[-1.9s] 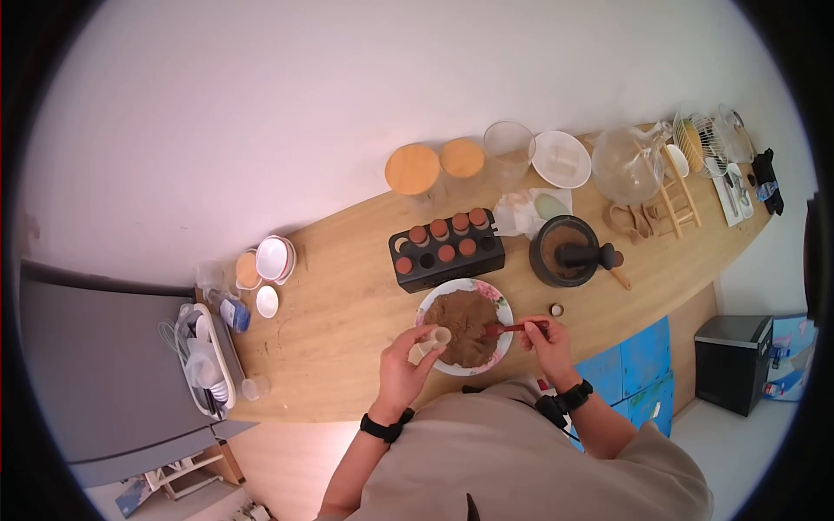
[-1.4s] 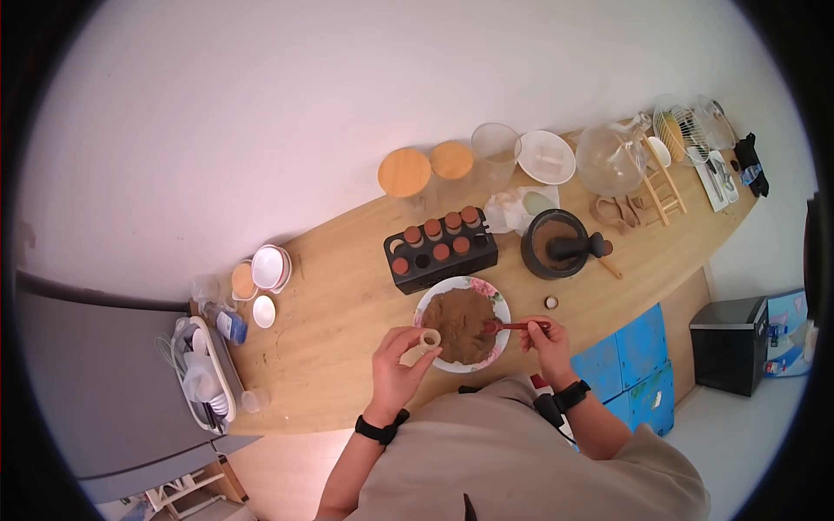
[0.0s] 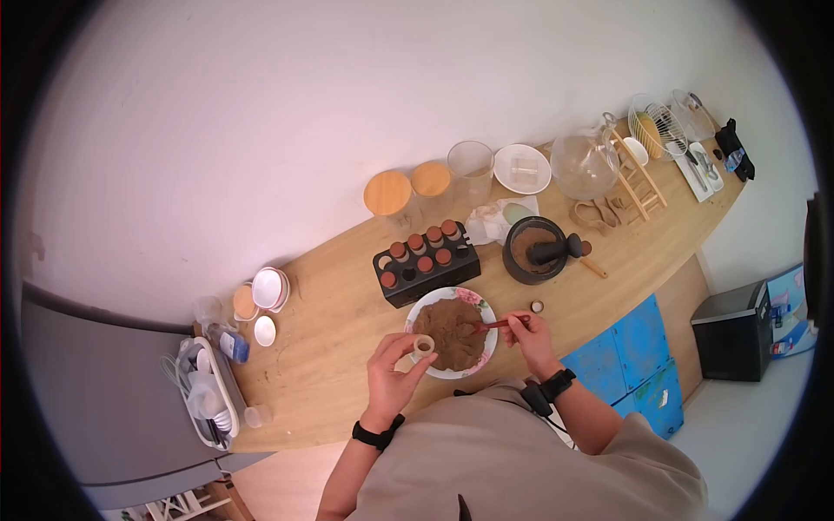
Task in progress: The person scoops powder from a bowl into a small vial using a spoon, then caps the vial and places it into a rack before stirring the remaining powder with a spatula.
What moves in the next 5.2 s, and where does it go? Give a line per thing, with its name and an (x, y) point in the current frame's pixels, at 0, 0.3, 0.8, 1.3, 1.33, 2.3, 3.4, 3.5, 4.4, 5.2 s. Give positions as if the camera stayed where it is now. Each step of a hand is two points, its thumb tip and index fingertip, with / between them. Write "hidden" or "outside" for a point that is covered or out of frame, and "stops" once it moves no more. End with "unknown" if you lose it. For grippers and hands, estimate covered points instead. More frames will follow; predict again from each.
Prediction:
small clear vial: (420, 348) (421, 349) (428, 343) (427, 344) (426, 344) (430, 339) (451, 340) (450, 340) stops
red-brown wooden spoon: (498, 323) (501, 327) (507, 322) (507, 318) (506, 317) (489, 334) (478, 341) (482, 337) (490, 344) (495, 319)
left hand: (430, 356)/(423, 340) (434, 357)/(425, 340) (439, 349)/(431, 334) (432, 352)/(423, 334) (432, 352)/(424, 333) (426, 350)/(420, 330) (447, 350)/(445, 329) (451, 352)/(448, 332) (458, 346)/(451, 327) (459, 341)/(450, 322)
right hand: (511, 318)/(502, 319) (513, 322)/(505, 323) (531, 313)/(520, 315) (539, 306)/(526, 307) (540, 305)/(526, 306) (514, 339)/(507, 333) (480, 351)/(475, 341) (483, 350)/(483, 339) (493, 357)/(487, 347) (501, 327)/(498, 316)

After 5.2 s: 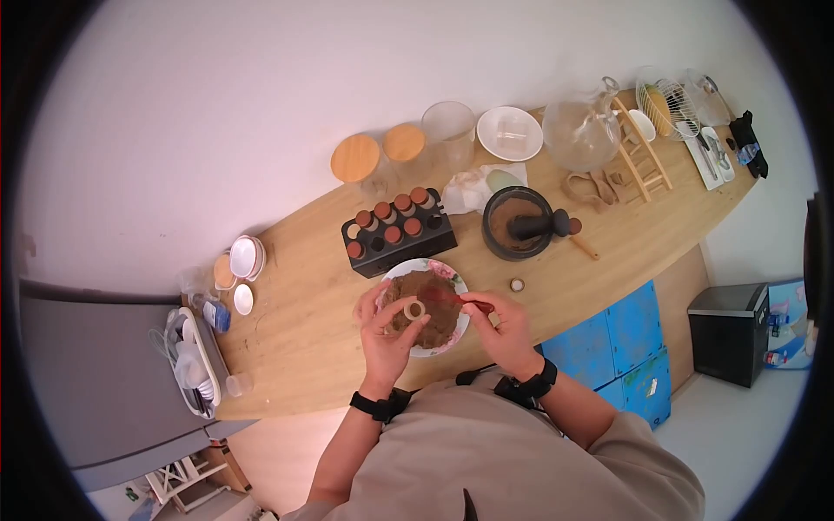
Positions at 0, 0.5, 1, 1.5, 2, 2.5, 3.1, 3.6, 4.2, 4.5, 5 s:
small clear vial: (410, 313) (384, 312) (378, 310) (375, 308) (374, 309) (376, 309) (381, 316) (383, 318) (380, 315) stops
red-brown wooden spoon: (460, 301) (468, 318) (455, 333) (449, 329) (464, 326) (459, 295) (456, 285) (459, 302) (462, 308) stops
left hand: (423, 321)/(413, 300) (402, 319)/(389, 302) (394, 318)/(384, 301) (389, 316)/(381, 300) (389, 316)/(380, 300) (394, 316)/(382, 300) (396, 320)/(388, 299) (395, 321)/(390, 297) (395, 319)/(387, 298) stops
right hand: (466, 310)/(464, 298) (476, 321)/(475, 313) (461, 330)/(464, 327) (455, 325)/(457, 323) (469, 319)/(469, 318) (460, 304)/(461, 297) (457, 297)/(456, 289) (462, 310)/(460, 301) (467, 314)/(467, 306) (466, 311)/(466, 305) (471, 316)/(470, 307)

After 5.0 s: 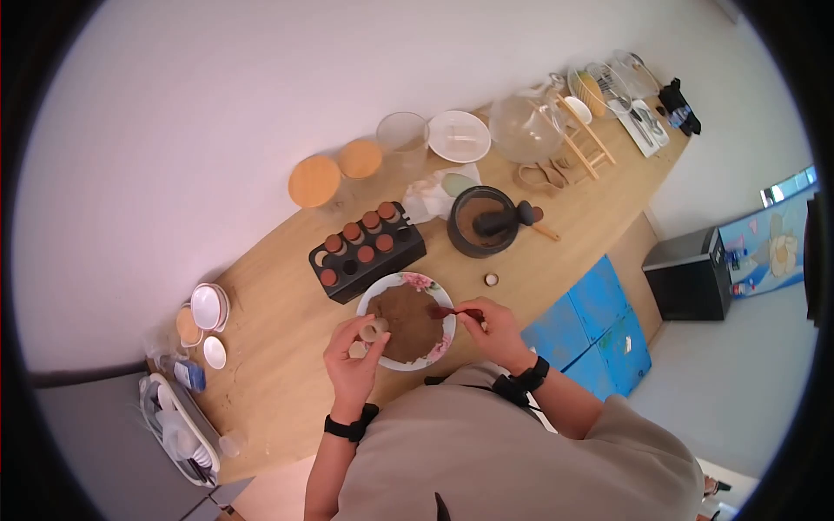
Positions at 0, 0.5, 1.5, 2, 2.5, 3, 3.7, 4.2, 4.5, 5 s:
small clear vial: (369, 335) (356, 339) (384, 336) (383, 337) (386, 339) (387, 339) (384, 340) (392, 331) (385, 329) (379, 338)
red-brown wooden spoon: (456, 311) (453, 315) (463, 312) (463, 314) (464, 313) (466, 314) (463, 312) (462, 295) (449, 290) (432, 316)
right hand: (462, 317)/(459, 310) (468, 314)/(463, 310) (494, 301)/(481, 301) (497, 296)/(484, 300) (496, 297)/(484, 300) (497, 296)/(485, 300) (497, 297)/(485, 299) (488, 279)/(480, 280) (475, 280)/(467, 278) (456, 315)/(448, 311)

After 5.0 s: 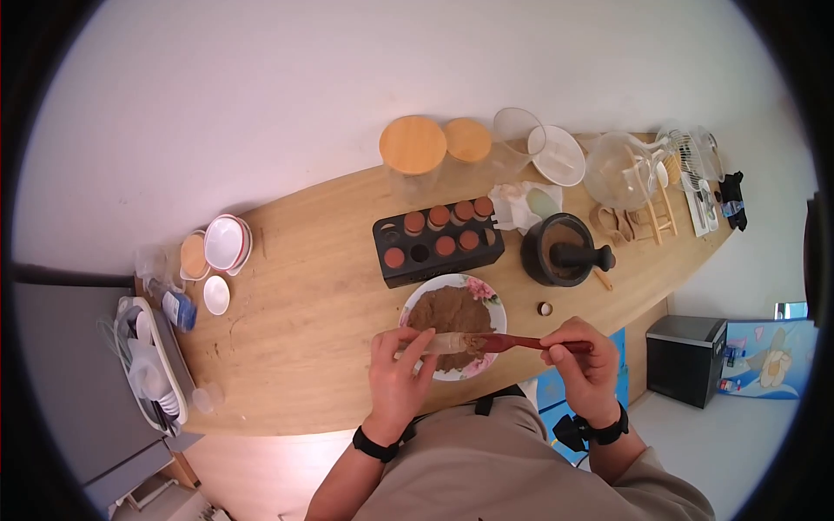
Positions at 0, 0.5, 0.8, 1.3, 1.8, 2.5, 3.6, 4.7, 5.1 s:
small clear vial: (438, 344) (450, 350) (457, 348) (459, 344) (460, 347) (456, 343) (457, 348) (449, 355) (446, 355)
red-brown wooden spoon: (525, 343) (564, 400) (603, 446) (653, 479) (676, 470) (684, 474) (566, 369) (591, 381) (573, 379)
left hand: (430, 357)/(432, 331) (435, 362)/(443, 338) (442, 359)/(451, 337) (449, 355)/(453, 334) (448, 359)/(454, 337) (447, 356)/(451, 335) (459, 358)/(456, 337) (457, 361)/(450, 342) (455, 361)/(448, 343)
right hand: (550, 349)/(544, 343) (543, 384)/(541, 375) (532, 400)/(534, 395) (544, 401)/(549, 394) (553, 394)/(557, 386) (547, 403)/(550, 396) (525, 346)/(520, 339) (530, 350)/(530, 344) (524, 349)/(522, 344)

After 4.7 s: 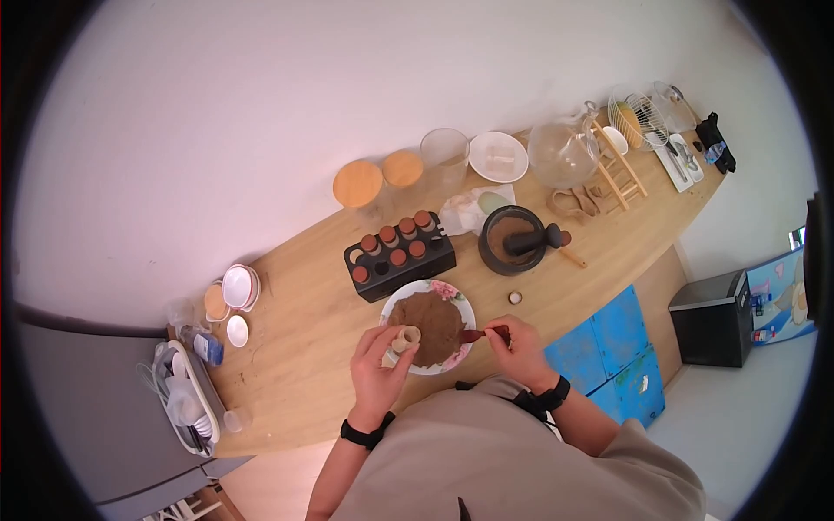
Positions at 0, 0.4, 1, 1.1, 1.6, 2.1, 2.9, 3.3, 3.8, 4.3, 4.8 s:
small clear vial: (403, 341) (400, 342) (402, 341) (402, 341) (400, 339) (401, 340) (422, 345) (426, 355) (435, 331) (404, 328) (404, 332)
red-brown wooden spoon: (483, 333) (474, 336) (473, 334) (473, 335) (472, 333) (474, 334) (457, 350) (457, 350) (457, 350) (503, 318) (498, 314)
left hand: (412, 347)/(401, 330) (410, 347)/(399, 331) (412, 346)/(400, 329) (413, 346)/(401, 330) (411, 345)/(400, 329) (413, 343)/(401, 327) (425, 353)/(419, 332) (425, 352)/(417, 331) (424, 337)/(423, 309) (415, 338)/(409, 317) (416, 338)/(409, 317)
right hand: (488, 333)/(488, 328) (485, 334)/(484, 330) (491, 330)/(485, 326) (491, 331)/(485, 326) (491, 330)/(485, 325) (490, 336)/(483, 329) (452, 361)/(450, 331) (426, 362)/(417, 341) (432, 344)/(435, 322) (473, 336)/(477, 315) (483, 326)/(484, 314)

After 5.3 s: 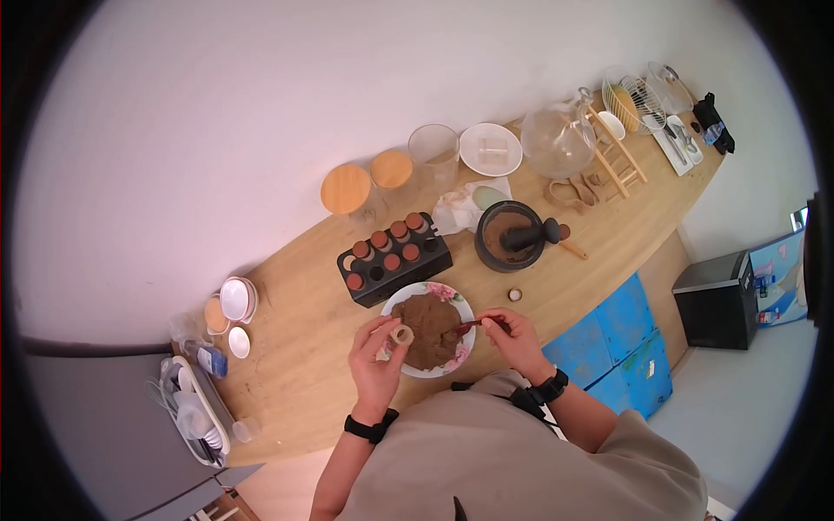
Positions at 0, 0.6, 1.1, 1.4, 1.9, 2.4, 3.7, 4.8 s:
small clear vial: (396, 339) (393, 340) (396, 341) (386, 347) (390, 352) (394, 357) (379, 375) (368, 355)
red-brown wooden spoon: (476, 323) (459, 330) (466, 334) (465, 321) (436, 260) (448, 282) (414, 357) (441, 338)
left hand: (408, 340)/(398, 321) (406, 341)/(394, 322) (409, 342)/(398, 323) (404, 345)/(390, 328) (403, 356)/(387, 340) (406, 363)/(391, 344) (387, 383)/(376, 363) (381, 360)/(371, 341)
right hand: (484, 322)/(477, 319) (477, 330)/(472, 321) (473, 336)/(470, 326) (484, 327)/(480, 319) (476, 299)/(469, 289) (492, 320)/(488, 310) (460, 370)/(463, 366) (487, 351)/(483, 346)

